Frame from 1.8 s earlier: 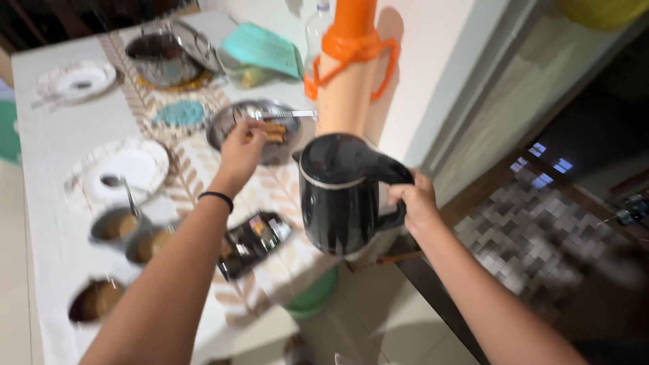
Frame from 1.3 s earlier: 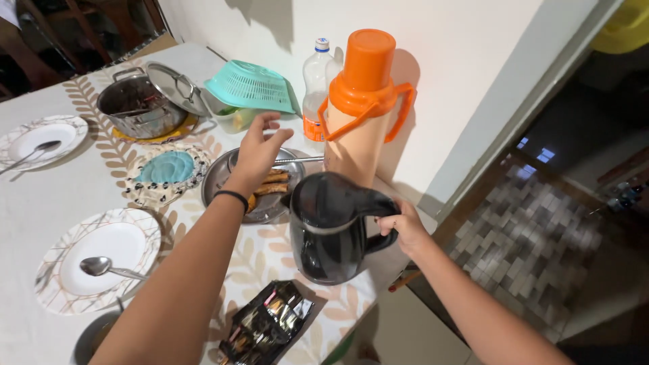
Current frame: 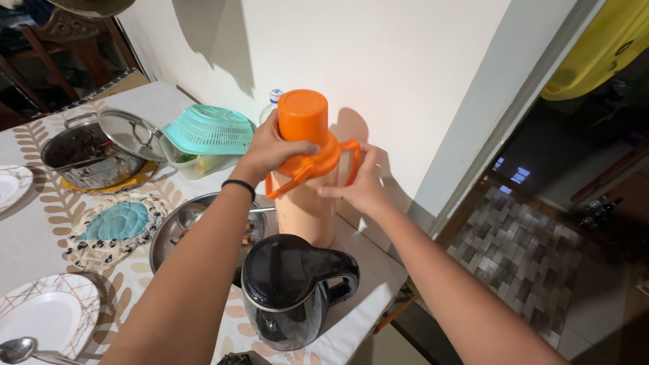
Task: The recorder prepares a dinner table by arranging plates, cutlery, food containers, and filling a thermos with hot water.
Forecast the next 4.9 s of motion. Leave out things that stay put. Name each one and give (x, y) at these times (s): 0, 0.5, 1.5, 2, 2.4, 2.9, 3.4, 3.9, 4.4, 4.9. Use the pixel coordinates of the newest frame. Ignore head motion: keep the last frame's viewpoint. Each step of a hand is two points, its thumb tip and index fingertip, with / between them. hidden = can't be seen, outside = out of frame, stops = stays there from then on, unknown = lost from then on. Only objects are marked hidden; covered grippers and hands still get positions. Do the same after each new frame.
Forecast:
peach and orange thermos: (306, 193) (313, 189) (303, 194) (309, 188) (302, 187) (301, 193) (294, 181) stops
orange thermos cup lid: (303, 116) (314, 109) (295, 77) (283, 68) (255, 83) (242, 62) (161, 194) (168, 298) (175, 312) (151, 329)
small orange thermos stopper: hidden hidden (305, 119) (305, 119) (305, 119) (296, 106) (223, 216) (227, 306) (222, 324) (223, 317)
left hand: (315, 147)/(302, 115) (341, 134)/(295, 114) (324, 94)/(293, 76) (317, 79)/(257, 74) (276, 76)/(252, 84) (276, 51)/(226, 83) (201, 170)/(182, 167) (214, 267)/(172, 291) (228, 289)/(183, 293) (203, 302)/(136, 334)
right hand: (320, 190)/(359, 145) (312, 191)/(356, 160) (315, 190)/(329, 150) (299, 182)/(327, 149) (315, 178)/(329, 148) (298, 183)/(324, 150) (337, 198)/(357, 175) (355, 249)/(346, 254) (345, 255)/(337, 252) (334, 269)/(335, 241)

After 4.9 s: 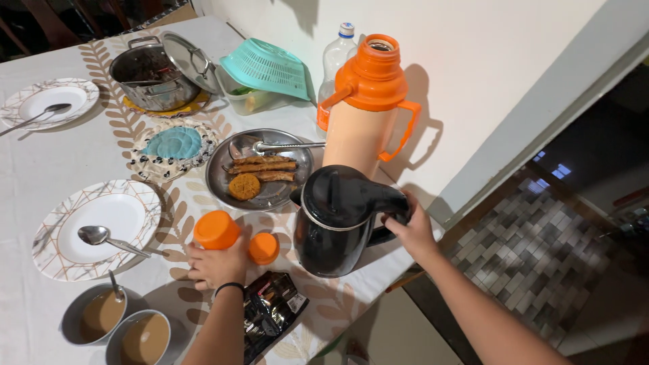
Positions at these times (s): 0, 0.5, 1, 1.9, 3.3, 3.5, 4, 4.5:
black electric kettle: (336, 221) (336, 217) (398, 171) (529, 88) (521, 86) (518, 86) (505, 68) (503, 62)
orange thermos cup lid: (217, 231) (352, 209) stops
left hand: (249, 230)/(185, 246) (266, 199)/(219, 195) (307, 150)/(294, 145) (371, 75)/(366, 70) (371, 83)/(375, 89) (365, 77)/(377, 86) (346, 74)/(360, 83) (342, 70)/(357, 80)
right hand: (385, 218)/(390, 192) (386, 210)/(385, 196) (457, 167)/(463, 154) (579, 66)/(588, 56) (557, 45)/(567, 37) (544, 42)/(557, 39) (527, 23)/(548, 22) (526, 13)/(543, 3)

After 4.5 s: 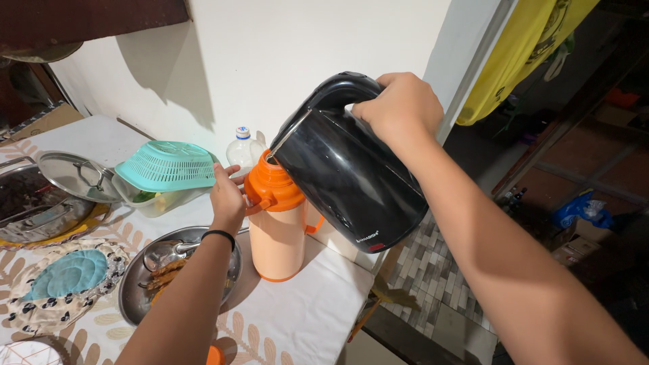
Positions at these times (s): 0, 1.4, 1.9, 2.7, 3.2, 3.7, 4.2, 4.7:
left hand: (216, 165)/(239, 167) (217, 158)/(238, 165) (214, 158)/(236, 164) (210, 155)/(233, 162) stops
right hand: (359, 114)/(372, 103) (344, 110)/(359, 89) (345, 105)/(359, 77) (342, 104)/(353, 75) (343, 104)/(354, 77) (344, 106)/(355, 74) (344, 106)/(347, 79) (342, 104)/(337, 73)

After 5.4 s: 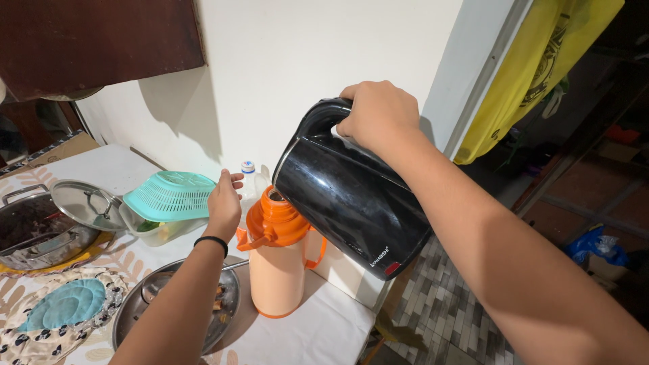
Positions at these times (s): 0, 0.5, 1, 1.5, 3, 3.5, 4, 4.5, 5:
left hand: (224, 172)/(244, 179) (221, 173)/(241, 181) (221, 172)/(241, 179) (217, 172)/(239, 180) (215, 171)/(237, 178) stops
right hand: (347, 133)/(343, 107) (342, 134)/(339, 108) (343, 133)/(340, 107) (344, 132)/(342, 103) (342, 127)/(334, 100) (340, 127)/(331, 101) (338, 127)/(328, 101) (335, 127)/(325, 100) (331, 128)/(320, 101)

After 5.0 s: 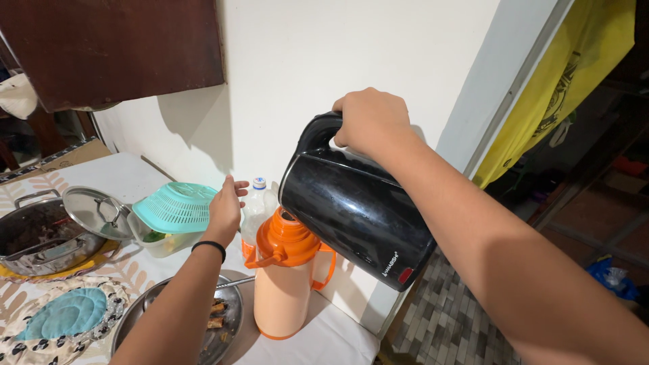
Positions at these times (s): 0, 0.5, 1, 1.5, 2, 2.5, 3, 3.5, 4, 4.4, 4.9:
black electric kettle: (357, 208) (355, 211) (357, 204) (351, 209) (346, 204) (345, 203) (346, 202) (338, 204) (339, 204) (336, 202) (331, 199)
right hand: (346, 143)/(336, 118) (345, 143)/(335, 118) (344, 138)/(332, 111) (336, 142)/(324, 116) (333, 136)/(318, 113) (331, 133)/(314, 112) (332, 133)/(313, 114) (324, 130)/(305, 118) (326, 127)/(304, 120) (319, 126)/(299, 116) (306, 122)/(287, 117)

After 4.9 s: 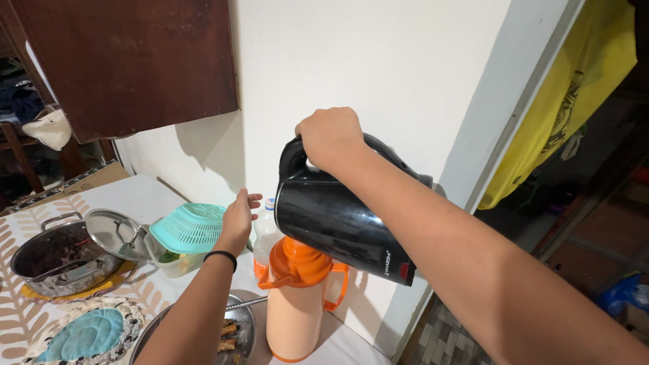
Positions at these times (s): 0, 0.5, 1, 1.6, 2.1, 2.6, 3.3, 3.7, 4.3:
black electric kettle: (347, 217) (350, 217) (346, 217) (343, 216) (343, 216) (347, 214) (376, 246) (375, 306) (317, 349)
left hand: (243, 190)/(262, 199) (243, 190)/(263, 199) (242, 188)/(261, 197) (239, 186)/(259, 195) (240, 184)/(260, 194) (240, 185)/(260, 196) (241, 200)/(259, 207) (243, 237)/(255, 238) outside/(244, 358)
right hand: (321, 143)/(302, 138) (320, 143)/(306, 140) (310, 141)/(299, 142) (305, 142)/(294, 142) (305, 143)/(291, 142) (305, 143)/(294, 143) (392, 191)/(397, 167) (420, 254)/(424, 244) (362, 331)/(366, 316)

